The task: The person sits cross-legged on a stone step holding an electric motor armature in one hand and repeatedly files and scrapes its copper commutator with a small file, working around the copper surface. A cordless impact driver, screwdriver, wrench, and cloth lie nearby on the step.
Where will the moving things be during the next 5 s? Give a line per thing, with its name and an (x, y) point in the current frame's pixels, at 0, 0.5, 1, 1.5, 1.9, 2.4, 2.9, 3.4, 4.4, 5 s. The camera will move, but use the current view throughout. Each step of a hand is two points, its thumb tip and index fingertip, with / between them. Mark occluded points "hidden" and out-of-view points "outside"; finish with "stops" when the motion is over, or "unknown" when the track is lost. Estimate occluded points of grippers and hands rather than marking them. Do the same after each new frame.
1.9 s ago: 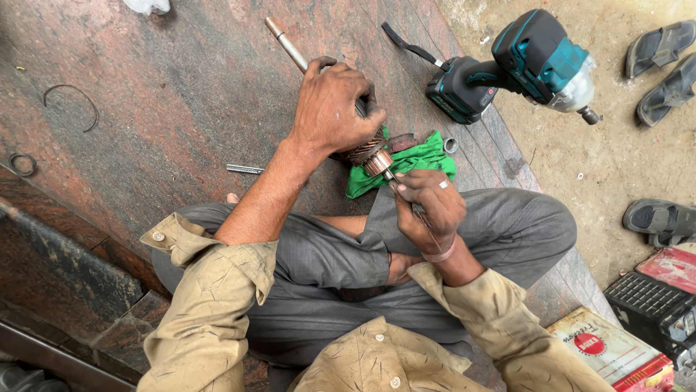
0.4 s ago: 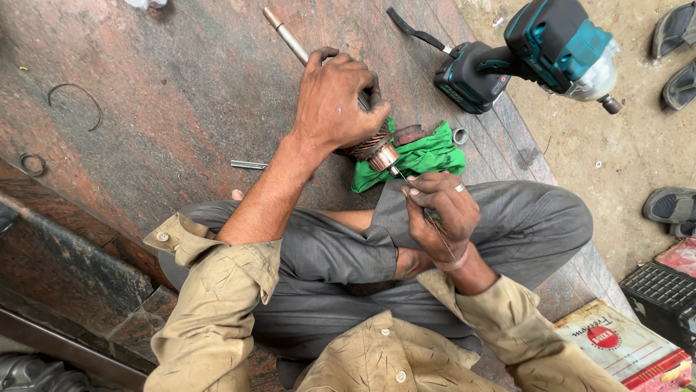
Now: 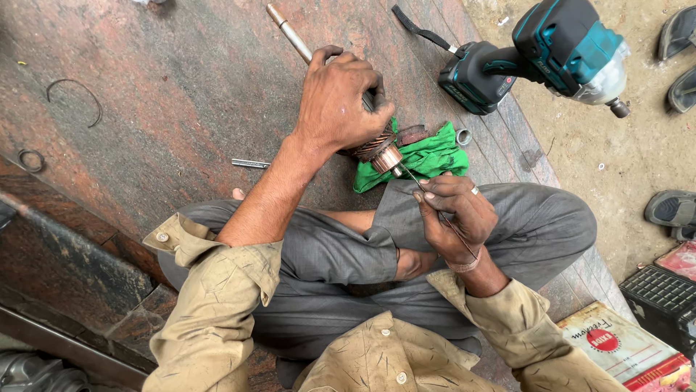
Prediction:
right hand: (415, 193)/(429, 201) (409, 192)/(421, 200) (409, 185)/(421, 190) (413, 186)/(428, 188) (414, 185)/(431, 188) (416, 187)/(430, 192) (414, 187)/(427, 189) (413, 186)/(428, 190) (413, 181)/(429, 187) (415, 182)/(432, 185)

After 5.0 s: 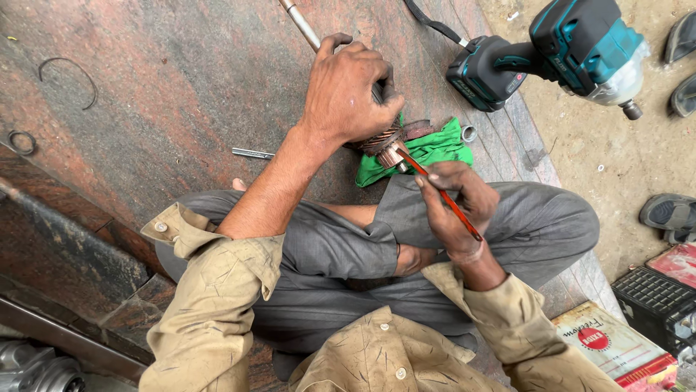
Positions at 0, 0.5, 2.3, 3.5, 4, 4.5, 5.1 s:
motor armature with copper commutator: (357, 103) (357, 104) (344, 71) (339, 103) (340, 95) (342, 95) (347, 106)
thin red-orange file blade: (439, 195) (440, 207) hidden hidden hidden (421, 165) (416, 181)
left hand: (397, 98)/(379, 88) (397, 99)/(380, 88) (395, 67)/(387, 43) (390, 92)/(370, 76) (396, 89)/(375, 70) (372, 76)/(361, 61) (372, 85)/(361, 77)
right hand: (419, 178)/(437, 182) (415, 182)/(429, 189) (427, 132)/(438, 123) unknown

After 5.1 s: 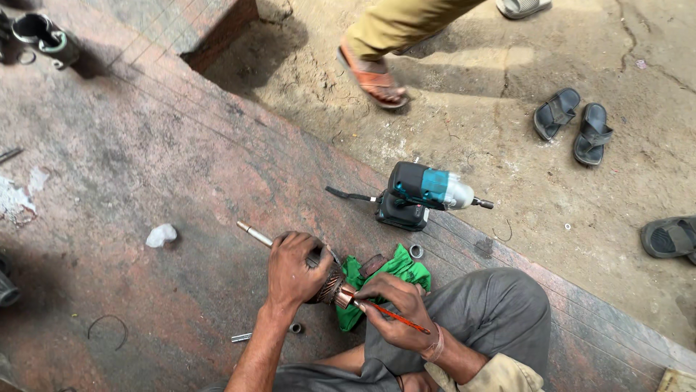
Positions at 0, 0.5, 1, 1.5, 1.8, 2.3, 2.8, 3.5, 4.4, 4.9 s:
thin red-orange file blade: (391, 315) (402, 329) (398, 329) (404, 328) (396, 324) (422, 319) (414, 323) (413, 325) (401, 326) (399, 325)
left hand: (328, 252)/(319, 249) (333, 257)/(323, 252) (336, 256)/(326, 253) (339, 257)/(328, 252) (338, 254)/(327, 251) (345, 276)/(329, 262) (346, 292)/(330, 266) (338, 285)/(329, 261) (334, 279)/(327, 262) (332, 275)/(325, 262)
right hand: (367, 308)/(364, 298) (375, 316)/(384, 316) (375, 317)/(383, 316) (384, 313)/(392, 314) (377, 309)/(384, 310) (398, 313)/(408, 312) (391, 314)/(400, 313) (390, 314)/(400, 314) (380, 311)/(389, 313) (378, 310)/(388, 310)

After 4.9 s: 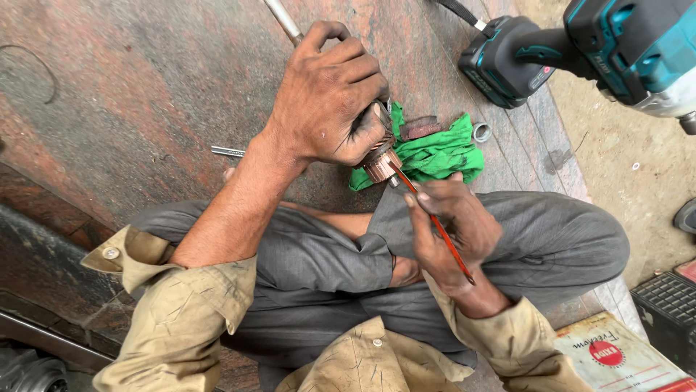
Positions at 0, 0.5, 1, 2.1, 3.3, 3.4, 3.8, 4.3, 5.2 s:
thin red-orange file blade: (433, 222) (440, 219) (433, 213) (433, 205) (434, 233) (432, 230) (432, 212) (433, 224) (430, 223)
left hand: (369, 122)/(367, 96) (363, 93)/(354, 63) (303, 193)/(288, 187) (368, 98)/(367, 83) (366, 102)/(364, 94) (366, 101)/(364, 94) (367, 99)/(365, 92) (369, 101)/(364, 91) (365, 105)/(365, 90)
right hand: (412, 192)/(427, 199) (413, 191)/(431, 200) (409, 187)/(428, 193) (413, 185)/(431, 190) (414, 198)/(424, 215) (414, 195)/(425, 213) (411, 185)/(427, 197) (409, 192)/(422, 204) (410, 197)/(419, 209)

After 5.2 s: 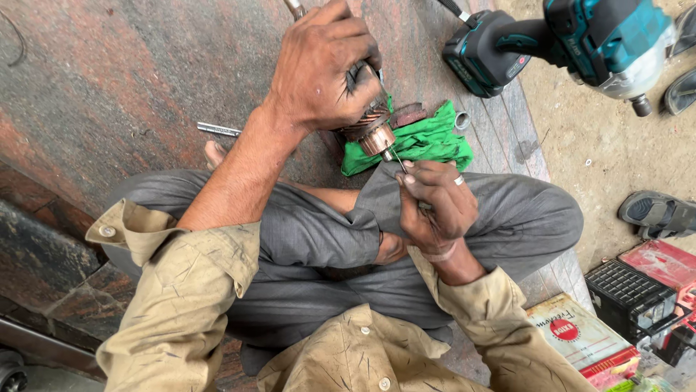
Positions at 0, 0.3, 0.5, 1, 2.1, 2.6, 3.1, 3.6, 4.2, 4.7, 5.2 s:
thin red-orange file blade: (419, 194) (417, 206) (414, 198) (416, 205) (424, 192) (434, 185) (436, 192) (427, 193) (431, 187) (422, 189) (424, 198)
right hand: (400, 170)/(409, 180) (399, 175)/(404, 184) (399, 171)/(407, 180) (401, 175)/(405, 183) (404, 168)/(417, 173) (413, 165)/(430, 168) (409, 169)/(423, 171) (406, 173)/(422, 178) (405, 166)/(422, 167) (402, 171)/(418, 173) (398, 170)/(413, 177)

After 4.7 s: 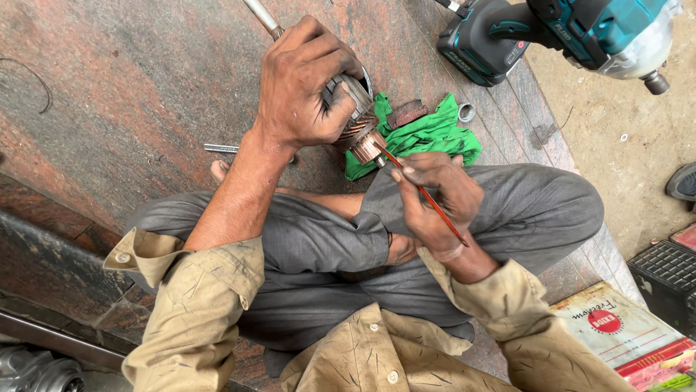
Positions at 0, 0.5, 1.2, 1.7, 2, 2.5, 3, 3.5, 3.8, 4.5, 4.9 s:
motor armature with copper commutator: (332, 99) (333, 100) (330, 98) (330, 95) (330, 95) (331, 94) (332, 95) (329, 97) (330, 100) (328, 99) (313, 98)
thin red-orange file blade: (422, 193) (425, 201) (425, 199) (420, 199) (425, 201) (418, 191) (419, 190) (417, 184) (418, 177) (435, 187) (406, 194)
left hand: (342, 99)/(350, 74) (343, 98)/(350, 72) (347, 97)/(348, 73) (347, 94)/(349, 73) (344, 93)/(348, 72) (345, 95)/(349, 72) (343, 93)/(348, 74) (339, 91)/(348, 71) (340, 92)/(347, 72) (341, 95)/(343, 71) (317, 90)/(331, 73)
right hand: (401, 175)/(416, 176) (397, 175)/(411, 181) (397, 173)/(414, 180) (393, 175)/(409, 179) (398, 176)/(414, 180) (396, 172)/(412, 177) (392, 171)/(408, 173) (385, 168)/(409, 168) (381, 160)/(406, 158) (391, 161)/(406, 160) (376, 173)/(383, 166)

